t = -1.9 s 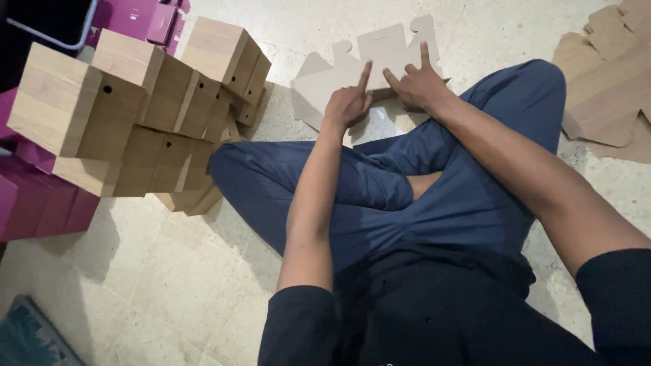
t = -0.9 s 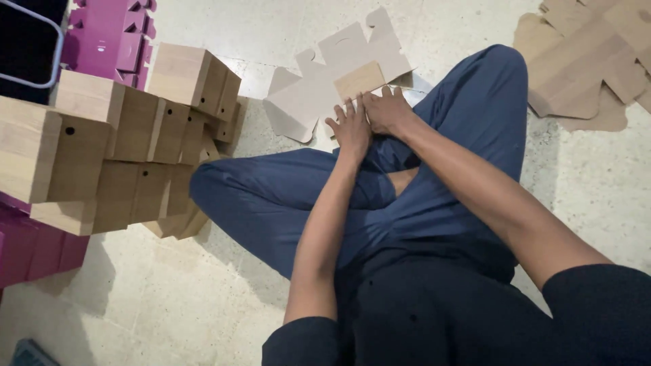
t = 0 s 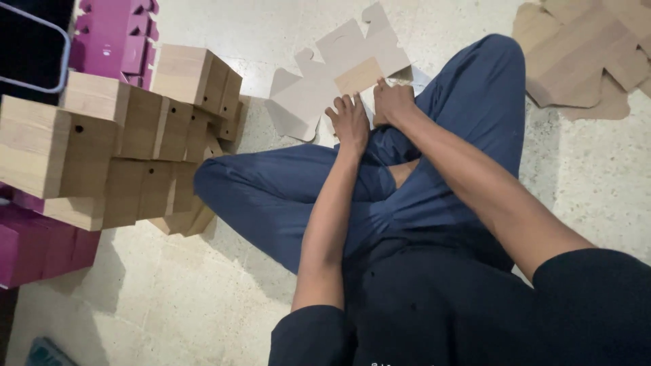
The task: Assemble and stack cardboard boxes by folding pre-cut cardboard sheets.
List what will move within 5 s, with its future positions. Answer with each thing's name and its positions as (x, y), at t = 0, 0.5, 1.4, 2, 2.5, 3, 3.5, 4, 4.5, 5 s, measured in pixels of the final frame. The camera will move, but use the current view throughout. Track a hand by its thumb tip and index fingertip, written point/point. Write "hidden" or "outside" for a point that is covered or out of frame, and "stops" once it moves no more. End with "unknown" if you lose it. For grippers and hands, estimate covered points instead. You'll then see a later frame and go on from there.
pre-cut cardboard box blank with wood-grain exterior: (337, 78) (334, 82) (326, 85) (330, 84) (344, 78) (351, 71) (354, 65) (349, 61) (342, 57) (342, 53)
left hand: (356, 112)/(355, 97) (362, 113)/(361, 95) (376, 105)/(376, 88) (377, 104)/(383, 82) (391, 108)/(390, 80) (322, 129)/(329, 112) (328, 130)/(337, 109) (334, 127)/(338, 102) (343, 118)/(346, 98) (346, 117)/(346, 96)
right hand: (379, 98)/(375, 89) (387, 102)/(388, 75) (391, 102)/(384, 89) (397, 95)/(397, 91) (398, 87)/(409, 71) (398, 87)/(410, 71) (374, 108)/(378, 114) (357, 95)/(351, 89) (368, 104)/(353, 97) (368, 111)/(361, 107)

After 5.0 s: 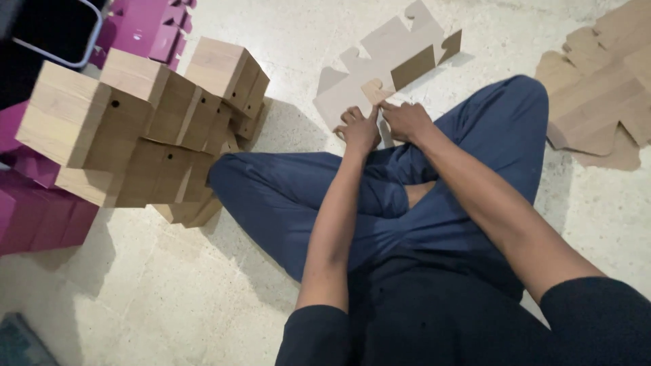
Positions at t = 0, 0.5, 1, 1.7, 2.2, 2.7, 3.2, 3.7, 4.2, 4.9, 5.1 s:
pre-cut cardboard box blank with wood-grain exterior: (378, 68) (377, 72) (376, 71) (369, 57) (368, 56) (367, 55) (368, 59) (364, 61) (356, 71) (353, 71) (350, 73)
left hand: (372, 130)/(375, 110) (369, 128)/(372, 111) (368, 128)/(372, 109) (351, 140)/(361, 115) (365, 141)/(379, 114) (380, 133)/(388, 116) (376, 137)/(387, 116) (379, 144)/(390, 122) (381, 142)/(374, 113) (377, 124)/(374, 114) (385, 121)/(376, 112)
right hand: (396, 127)/(388, 122) (399, 121)/(394, 112) (402, 120)/(396, 114) (400, 111)/(401, 112) (396, 120)/(387, 117) (388, 106)/(398, 100) (394, 85)/(405, 84) (389, 84)/(408, 79) (387, 94)/(419, 97) (410, 118)/(422, 117) (408, 110)/(423, 108)

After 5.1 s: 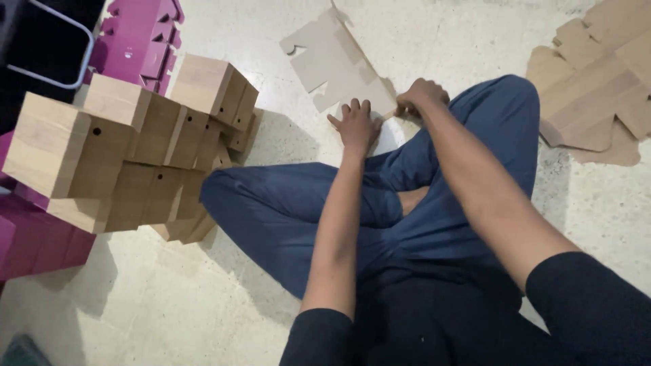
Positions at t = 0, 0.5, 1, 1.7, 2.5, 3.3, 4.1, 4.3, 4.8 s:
pre-cut cardboard box blank with wood-grain exterior: (340, 72) (348, 65) (342, 66) (361, 83) (361, 85) (360, 89) (366, 88) (366, 88) (374, 88)
left hand: (377, 118)/(367, 110) (374, 123)/(365, 108) (348, 127)/(356, 107) (358, 127)/(368, 101) (387, 119)/(394, 105) (377, 124)/(385, 106) (354, 133)/(358, 107) (354, 132)/(358, 107) (364, 131)/(380, 105)
right hand: (399, 106)/(415, 103) (391, 118)/(410, 105) (409, 93)/(416, 91) (391, 125)/(385, 89) (396, 102)/(404, 89) (406, 122)/(416, 118) (391, 130)/(366, 97) (384, 124)/(363, 92) (391, 79)/(391, 73)

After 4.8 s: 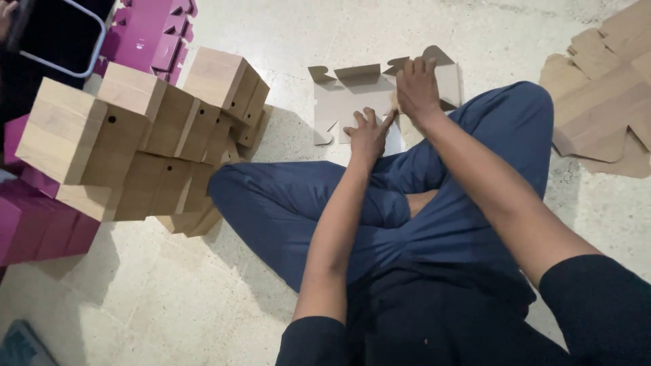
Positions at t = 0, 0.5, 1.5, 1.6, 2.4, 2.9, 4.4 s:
pre-cut cardboard box blank with wood-grain exterior: (388, 93) (385, 91) (402, 83) (402, 79) (399, 77) (400, 77) (363, 69)
left hand: (375, 135)/(392, 109) (378, 130)/(390, 111) (350, 135)/(358, 114) (352, 135)/(359, 113) (356, 137)/(363, 108) (360, 139)/(368, 114) (370, 147)/(381, 122)
right hand: (405, 84)/(405, 78) (401, 144)/(401, 128) (407, 119)/(423, 111) (396, 124)/(418, 115) (379, 133)/(376, 113) (389, 135)/(385, 111) (409, 113)/(416, 111)

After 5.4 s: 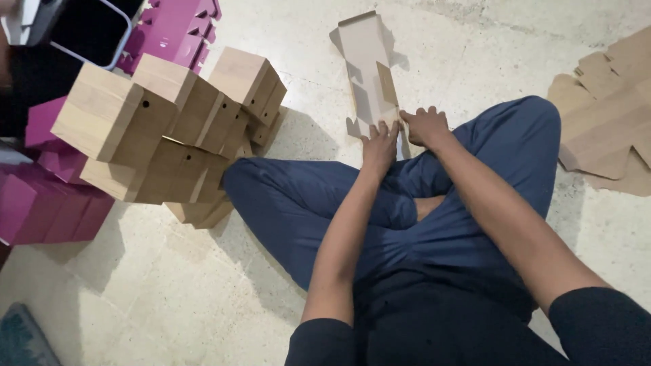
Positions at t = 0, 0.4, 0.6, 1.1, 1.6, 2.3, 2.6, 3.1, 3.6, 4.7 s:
pre-cut cardboard box blank with wood-grain exterior: (371, 79) (368, 84) (368, 83) (354, 101) (353, 105) (349, 123) (347, 124) (345, 123) (347, 128) (348, 129)
left hand: (390, 144)/(395, 124) (400, 146)/(399, 127) (400, 146)/(402, 130) (396, 144)/(396, 130) (343, 116)/(348, 116) (363, 123)/(361, 120) (356, 125)/(363, 113) (364, 132)/(361, 137) (369, 128)/(366, 137) (377, 130)/(382, 128)
right hand: (415, 129)/(401, 114) (414, 132)/(403, 119) (408, 132)/(403, 116) (412, 131)/(413, 107) (390, 165)/(395, 147) (417, 117)/(410, 112) (404, 120)/(399, 119) (402, 127)/(398, 124) (391, 114)/(393, 114) (399, 114)/(396, 115)

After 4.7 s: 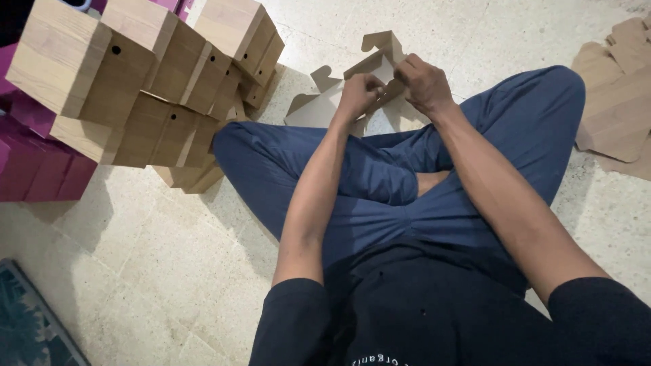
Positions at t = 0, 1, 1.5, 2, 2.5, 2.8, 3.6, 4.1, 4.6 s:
pre-cut cardboard box blank with wood-grain exterior: (349, 89) (361, 89) (399, 5) (430, 62) (432, 69) (433, 75) (434, 80) (426, 62) (417, 64)
left hand: (381, 92)/(386, 90) (370, 71)/(377, 63) (303, 52)/(289, 37) (377, 103)/(380, 83) (383, 100)/(390, 94) (383, 92)/(375, 95) (373, 96)/(379, 102) (378, 89)/(375, 96) (372, 94)/(381, 93)
right hand: (406, 75)/(403, 76) (399, 76)/(397, 63) (370, 17)/(361, 8) (384, 55)/(369, 47) (414, 102)/(405, 101) (404, 105)/(405, 103) (403, 100)/(393, 98) (402, 89)/(396, 88) (400, 91)/(391, 89)

